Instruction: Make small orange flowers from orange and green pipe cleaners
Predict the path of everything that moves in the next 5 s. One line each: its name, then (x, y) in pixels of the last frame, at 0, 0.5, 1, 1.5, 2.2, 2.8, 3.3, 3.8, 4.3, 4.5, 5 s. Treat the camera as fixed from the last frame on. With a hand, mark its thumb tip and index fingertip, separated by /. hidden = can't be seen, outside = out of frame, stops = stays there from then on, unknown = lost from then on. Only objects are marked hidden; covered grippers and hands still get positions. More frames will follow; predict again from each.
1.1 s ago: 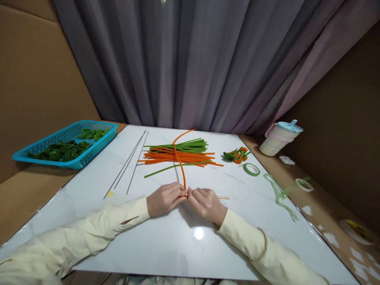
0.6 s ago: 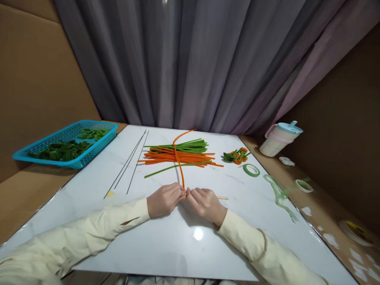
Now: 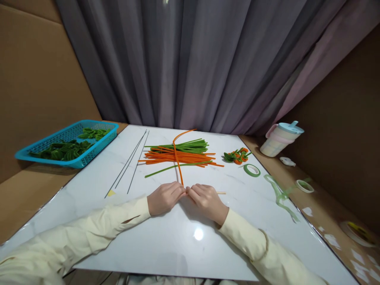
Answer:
orange pipe cleaner: (176, 151) (175, 151) (177, 151) (176, 151) (175, 147) (208, 163) (217, 155) (217, 159) (196, 148) (197, 150) (207, 145)
wooden stick: (219, 193) (220, 195) (221, 198) (221, 195) (197, 151) (193, 156) (183, 162) (177, 166) (182, 167) (192, 174) (203, 191)
left hand: (185, 193)/(187, 195) (186, 194)/(188, 194) (185, 195)/(190, 194) (184, 195)/(188, 195) (176, 160)/(172, 165) (174, 158)/(172, 163) (177, 162)/(173, 160) (176, 159)/(172, 165) (176, 161)/(172, 168) (177, 163)/(173, 169) (178, 168)/(174, 175)
right hand: (188, 192)/(190, 196) (189, 192)/(188, 193) (190, 194)/(187, 189) (190, 193)/(185, 190) (178, 172)/(174, 164) (176, 166)/(181, 178) (185, 170)/(183, 175) (181, 162)/(179, 167) (183, 163)/(181, 169) (185, 164)/(183, 170) (179, 169)/(183, 174)

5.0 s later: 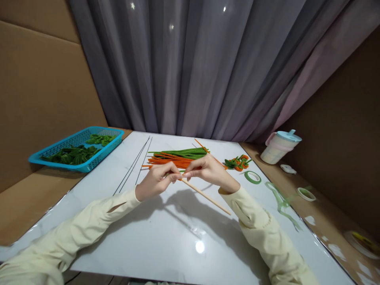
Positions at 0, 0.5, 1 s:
orange pipe cleaner: (208, 152) (206, 154) (204, 162)
wooden stick: (204, 196) (208, 187) (208, 212)
left hand: (180, 173)/(177, 180) (181, 166)/(174, 166) (176, 190)/(182, 197)
right hand: (181, 174)/(185, 179) (180, 172)/(181, 178) (181, 191)/(179, 193)

